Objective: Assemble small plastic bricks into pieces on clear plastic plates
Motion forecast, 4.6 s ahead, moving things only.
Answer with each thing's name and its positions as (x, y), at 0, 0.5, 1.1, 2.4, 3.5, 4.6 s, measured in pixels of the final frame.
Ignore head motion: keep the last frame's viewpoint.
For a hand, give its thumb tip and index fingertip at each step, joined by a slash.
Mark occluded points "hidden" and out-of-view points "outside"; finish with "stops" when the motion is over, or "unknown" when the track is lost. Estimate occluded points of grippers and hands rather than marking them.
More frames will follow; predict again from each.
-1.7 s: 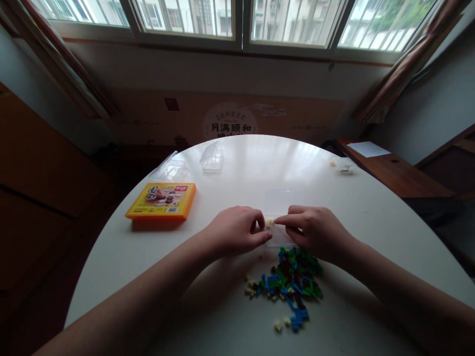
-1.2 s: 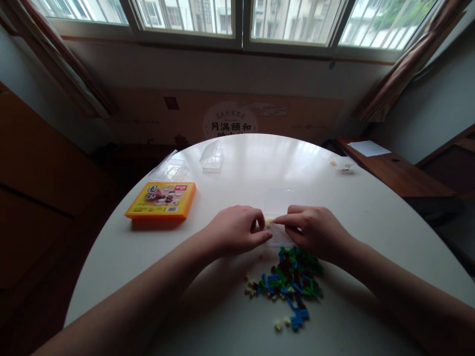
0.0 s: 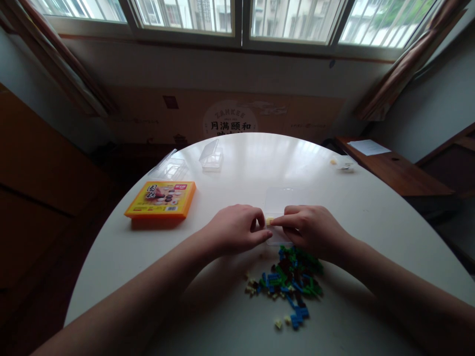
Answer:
small cream brick: (246, 276) (246, 276) (246, 276) (250, 281) (249, 281) (241, 256)
left hand: (271, 236)/(262, 231) (270, 234)/(261, 231) (270, 234)/(261, 231) (246, 287)/(227, 280) (251, 279)/(226, 269) (240, 242)/(241, 244)
right hand: (283, 228)/(268, 225) (286, 228)/(270, 226) (297, 220)/(284, 221) (314, 303)/(320, 321) (278, 288)/(257, 288) (273, 265)/(272, 269)

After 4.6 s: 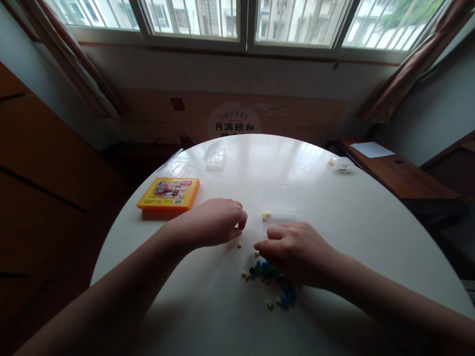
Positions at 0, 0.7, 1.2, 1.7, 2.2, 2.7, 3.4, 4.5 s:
small cream brick: hidden hidden (258, 244) (272, 222) (271, 221) (270, 217) stops
left hand: (238, 232)/(239, 234) (238, 237)/(238, 239) (244, 227)/(240, 230) stops
right hand: (267, 252)/(266, 257) (264, 255)/(273, 265) (267, 245)/(270, 253) (276, 222)/(276, 224) (282, 219)/(273, 226) (276, 218)/(272, 221) (281, 220)/(267, 220) (283, 225)/(266, 222)

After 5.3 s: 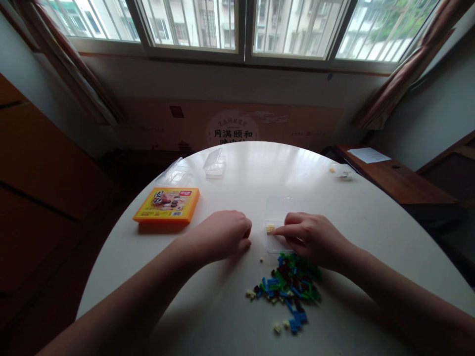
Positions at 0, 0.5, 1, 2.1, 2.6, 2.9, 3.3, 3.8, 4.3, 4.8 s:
left hand: (249, 243)/(244, 244) (249, 243)/(244, 245) (247, 242)/(243, 244) (290, 237)/(281, 238) (288, 236)/(281, 235) (286, 234)/(283, 235) (285, 233)/(281, 234) (266, 229)/(255, 235) (269, 237)/(258, 241) (270, 239)/(256, 243)
right hand: (284, 237)/(271, 236) (282, 237)/(270, 236) (285, 237)/(272, 237) (289, 239)/(286, 233) (290, 239)/(285, 235) (290, 237)/(286, 233) (290, 238)/(284, 232) (288, 236)/(283, 237) (285, 235)/(280, 235) (290, 237)/(288, 245)

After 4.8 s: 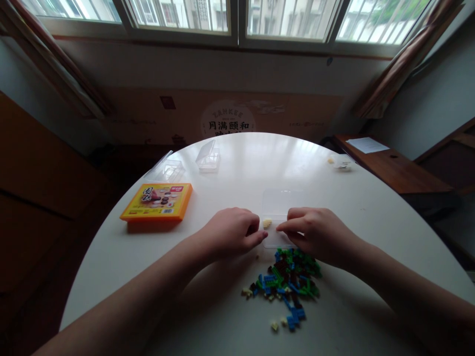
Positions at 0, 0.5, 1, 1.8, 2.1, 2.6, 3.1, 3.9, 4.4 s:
left hand: (266, 234)/(252, 239) (266, 234)/(252, 239) (267, 235)/(252, 239) (266, 235)/(252, 239) (267, 236)/(252, 239) (265, 238)/(249, 242) (244, 289)/(234, 281) (240, 248)/(237, 257) (246, 228)/(241, 236)
right hand: (287, 232)/(285, 240) (285, 230)/(275, 232) (282, 231)/(272, 232) (282, 230)/(274, 233) (282, 230)/(274, 232) (285, 230)/(275, 231) (297, 220)/(284, 217) (307, 211)/(296, 206) (304, 214)/(294, 211)

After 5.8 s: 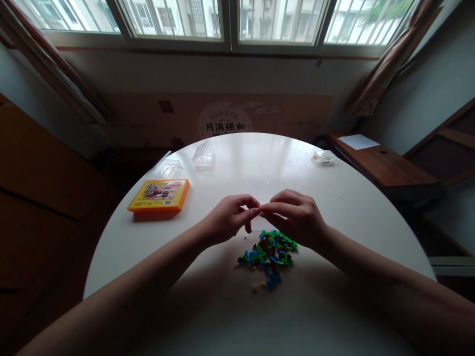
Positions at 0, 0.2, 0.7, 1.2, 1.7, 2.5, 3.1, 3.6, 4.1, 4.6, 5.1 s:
left hand: (262, 212)/(261, 215) (263, 209)/(261, 213) (263, 211)/(261, 214) (254, 201)/(250, 211) (248, 219)/(244, 224) (250, 225)/(251, 225) (261, 238)/(253, 229) (262, 235)/(253, 227) (262, 235)/(253, 229) (245, 213)/(237, 224) (247, 216)/(238, 230)
right hand: (265, 216)/(260, 212) (266, 214)/(262, 210) (267, 214)/(261, 212) (266, 208)/(264, 210) (263, 216)/(263, 218) (264, 213)/(263, 217) (267, 217)/(272, 225) (266, 218)/(268, 224) (265, 218)/(268, 224) (263, 217)/(259, 220) (264, 217)/(260, 221)

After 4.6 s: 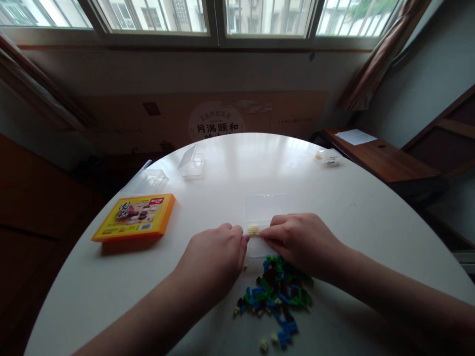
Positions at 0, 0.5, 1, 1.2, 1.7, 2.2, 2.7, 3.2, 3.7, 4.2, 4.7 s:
small cream brick: (245, 267) (245, 267) (245, 267) (245, 267) (245, 267) (245, 267) (245, 268) (243, 268) (241, 263) (243, 233) (255, 226)
left hand: (245, 236)/(236, 250) (247, 240)/(237, 256) (248, 241)/(238, 256) (248, 240)/(238, 255) (248, 241)/(239, 256) (243, 256)/(232, 265) (239, 268)/(250, 274) (234, 267)/(242, 279) (232, 263)/(240, 275) (242, 238)/(242, 241) (255, 230)/(256, 227)
right hand: (267, 240)/(262, 242) (269, 240)/(263, 244) (267, 242)/(259, 245) (266, 242)/(260, 245) (266, 242)/(261, 246) (270, 242)/(260, 243) (275, 232)/(265, 231) (284, 226)/(272, 223) (288, 223)/(275, 219) (287, 222)/(274, 219) (277, 237)/(265, 232)

